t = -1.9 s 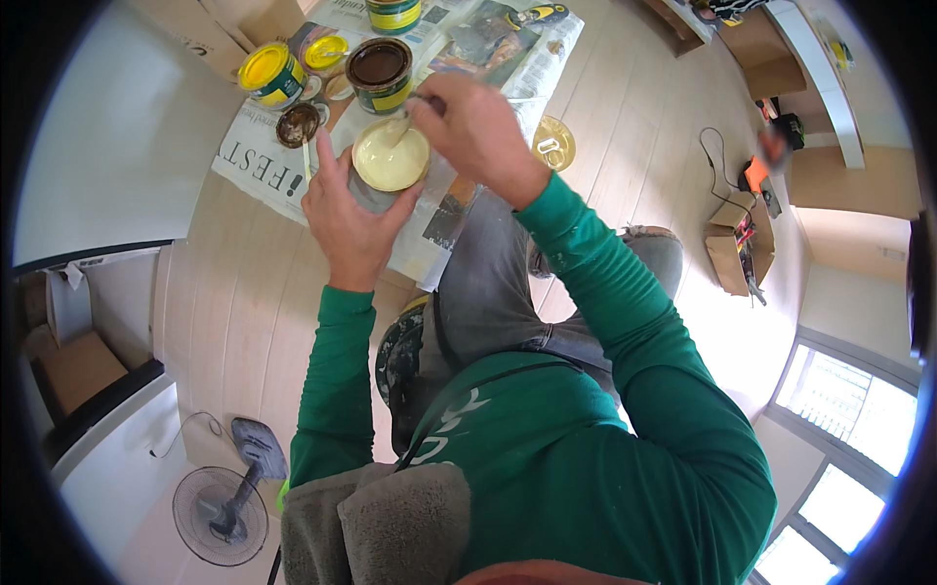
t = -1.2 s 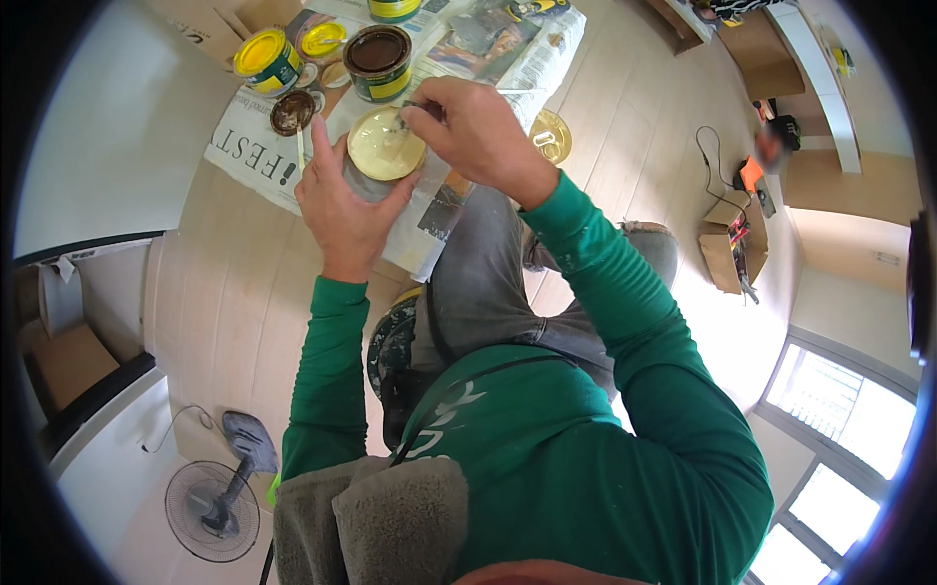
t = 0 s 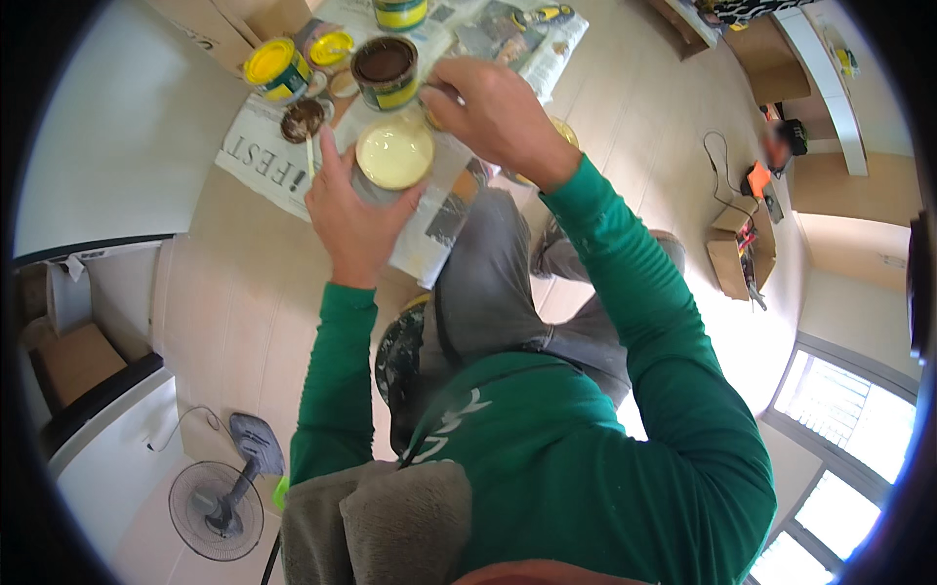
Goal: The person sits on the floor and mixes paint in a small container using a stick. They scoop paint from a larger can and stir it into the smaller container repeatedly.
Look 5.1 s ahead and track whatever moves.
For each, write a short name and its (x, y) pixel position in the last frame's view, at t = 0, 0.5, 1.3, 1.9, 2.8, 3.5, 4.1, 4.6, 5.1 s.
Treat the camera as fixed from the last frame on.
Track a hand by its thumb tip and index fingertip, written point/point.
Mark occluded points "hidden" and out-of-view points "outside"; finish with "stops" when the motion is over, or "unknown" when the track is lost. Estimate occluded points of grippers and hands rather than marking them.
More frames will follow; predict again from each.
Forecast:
small paint-stained mixing spatula: (416, 114) (422, 118) (413, 116) (409, 132) (398, 125) (404, 137) (411, 133) stops
long white plastic stirrer: (525, 96) (525, 96) (525, 96) (525, 96) (525, 96) (525, 96) (525, 96) (513, 95) (551, 56)
left hand: (421, 183)/(324, 126) (412, 185)/(322, 129) (420, 183)/(326, 125) (419, 183)/(324, 126) (421, 182)/(324, 125) (396, 192)/(317, 144) (308, 151)/(294, 140) (377, 6)/outside (399, 17)/outside
right hand: (427, 100)/(436, 94) (430, 106)/(440, 100) (423, 101)/(432, 93) (417, 124)/(428, 122) (410, 111)/(421, 104) (419, 125)/(432, 117) (524, 97)/(528, 79) (508, 109)/(507, 101) (529, 86)/(523, 83)

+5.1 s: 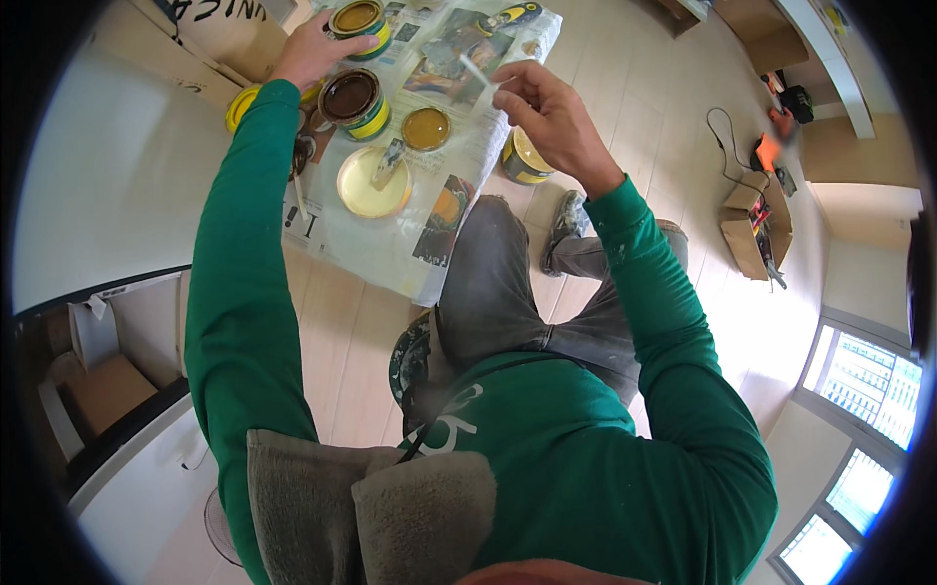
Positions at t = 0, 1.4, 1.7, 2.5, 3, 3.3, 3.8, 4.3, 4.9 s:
long white plastic stirrer: (482, 78) (328, 241) (338, 224) (346, 216) (363, 211) (395, 200) (378, 214) stops
green and yellow can of ochre paint: (359, 28) (330, 235) stops
left hand: (369, 41)/(344, 16) (360, 259)/(302, 209) (363, 259)/(304, 210) (368, 257)/(308, 213) (368, 251)/(307, 213) (368, 254)/(309, 217) stops
right hand: (498, 96)/(492, 92) (351, 194)/(345, 179) (360, 171)/(350, 177) (370, 166)/(352, 172) (409, 147)/(384, 153) (415, 174)/(399, 160) (405, 211)/(386, 188) stops

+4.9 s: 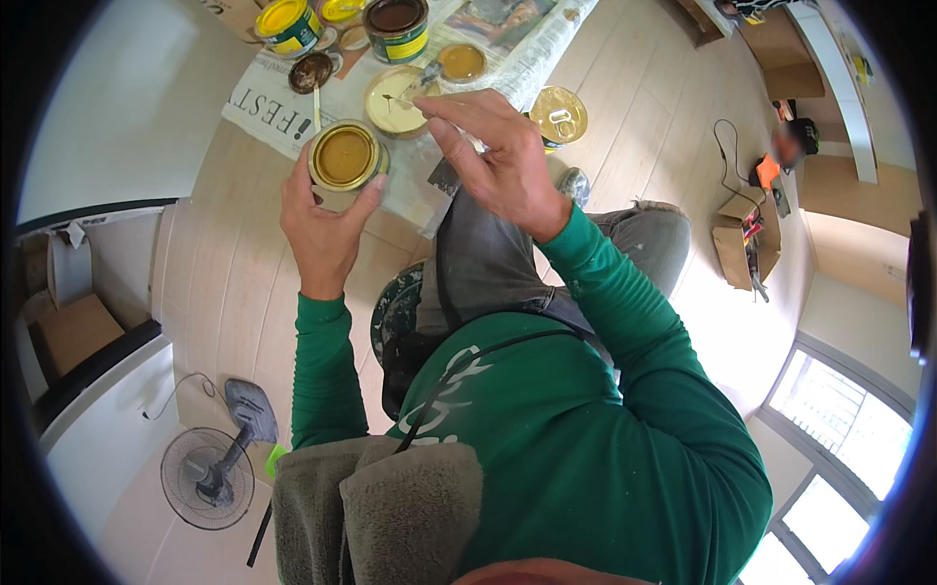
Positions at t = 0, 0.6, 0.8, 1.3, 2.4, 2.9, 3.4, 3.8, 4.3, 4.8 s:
long white plastic stirrer: (423, 104) (428, 104) (428, 108) (429, 110) (492, 80) (502, 48) (511, 47) (528, 40) stops
green and yellow can of ochre paint: (347, 156) (346, 156) (345, 157) (345, 157) (346, 160) (259, 121) (250, 100) outside outside outside
left hand: (380, 182)/(322, 139) (379, 181)/(323, 139) (377, 183)/(323, 139) (378, 181)/(323, 140) (376, 182)/(324, 140) (286, 126)/(240, 111) (274, 97)/(239, 90) outside outside (428, 137)/(340, 73)
right hand: (435, 132)/(423, 102) (439, 135)/(427, 104) (438, 139)/(425, 107) (440, 143)/(427, 111) (510, 80)/(480, 74) (530, 37)/(509, 47) (559, 36)/(538, 51) (579, 64)/(564, 59) (428, 79)/(448, 78) (427, 72)/(436, 73)

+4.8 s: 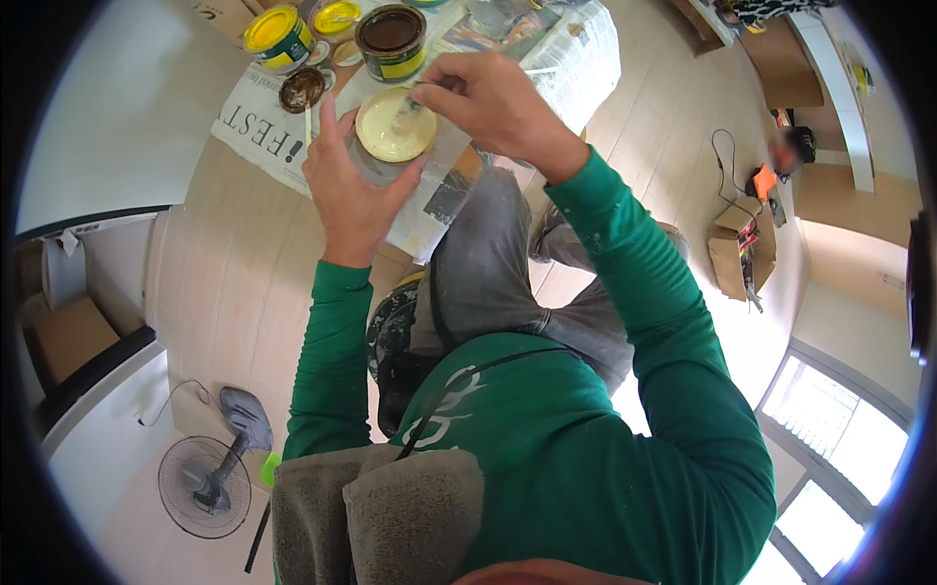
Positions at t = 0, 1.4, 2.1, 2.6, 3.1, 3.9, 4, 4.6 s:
small paint-stained mixing spatula: (408, 108) (418, 107) (415, 111) (414, 91) (421, 113) (427, 97) (430, 102) (419, 95)
right hand: (422, 93)/(432, 92) (430, 93)/(440, 89) (428, 92)/(437, 85) (426, 78)/(437, 73) (433, 90)/(444, 87) (432, 88)/(441, 82) (439, 88)/(450, 83) (432, 82)/(443, 78)

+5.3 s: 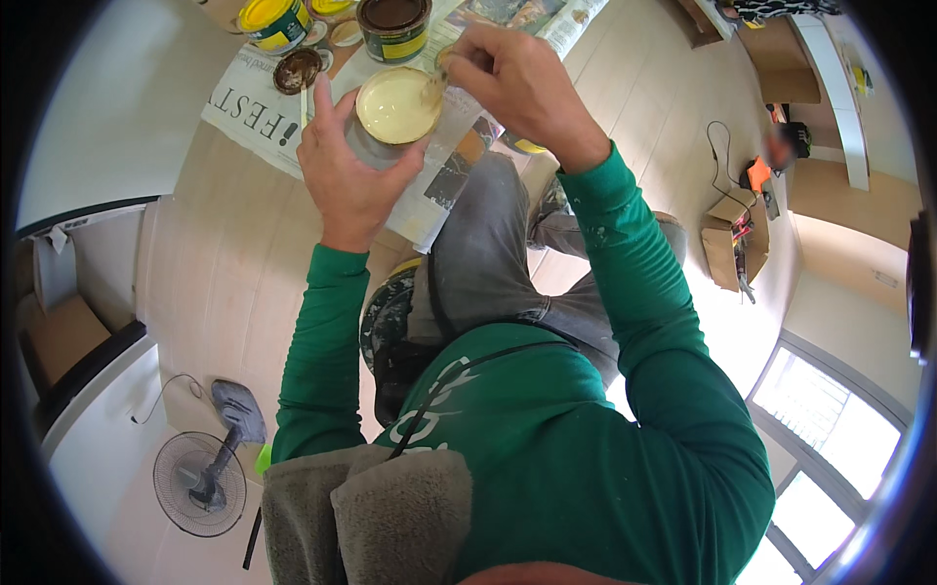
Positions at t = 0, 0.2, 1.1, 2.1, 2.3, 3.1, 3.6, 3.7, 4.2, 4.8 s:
small paint-stained mixing spatula: (436, 85) (411, 81) (404, 89) (403, 90) (423, 92) (401, 94) (420, 71) (424, 94) (414, 79) (401, 88)
right hand: (442, 69)/(450, 63) (424, 63)/(433, 56) (421, 71)/(431, 64) (424, 70)/(437, 64) (432, 72)/(444, 68) (418, 73)/(430, 66) (432, 59)/(445, 50) (432, 70)/(443, 64) (424, 63)/(434, 57) (415, 68)/(425, 62)

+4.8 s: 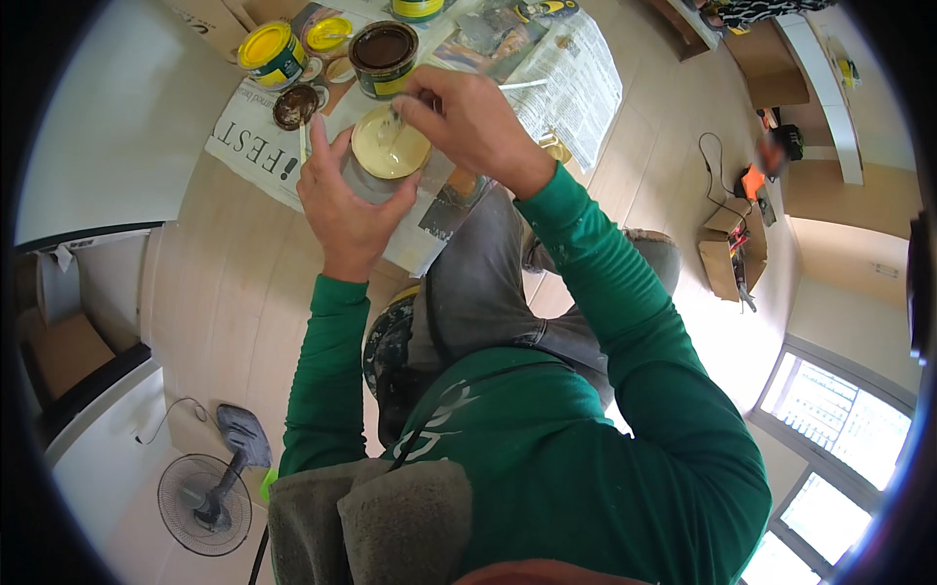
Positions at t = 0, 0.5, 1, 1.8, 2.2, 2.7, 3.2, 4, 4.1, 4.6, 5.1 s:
small clear cup of cream paint: (389, 146) (391, 146) (364, 150) (346, 141) (345, 151) (402, 142) (396, 144) (394, 146) stops
small paint-stained mixing spatula: (394, 123) (426, 115) hidden hidden hidden (414, 113) (422, 118) (406, 127) (396, 116) (419, 120) (393, 124)
left hand: (413, 174)/(318, 116) (414, 173)/(319, 114) (389, 173)/(331, 125) (367, 159)/(280, 116) (379, 160)/(307, 118) (426, 177)/(330, 114) (423, 175)/(326, 115) (417, 174)/(323, 116) (417, 174)/(324, 115) (417, 176)/(323, 116) (410, 178)/(320, 120)
right hand: (406, 103)/(416, 96) (425, 99)/(436, 89) (390, 111)/(397, 100) (371, 98)/(379, 93) (377, 113)/(388, 103) (420, 96)/(430, 96) (424, 92)/(436, 89) (415, 108)/(422, 105) (410, 96)/(418, 94) (419, 98)/(431, 94) (401, 101)/(410, 101)

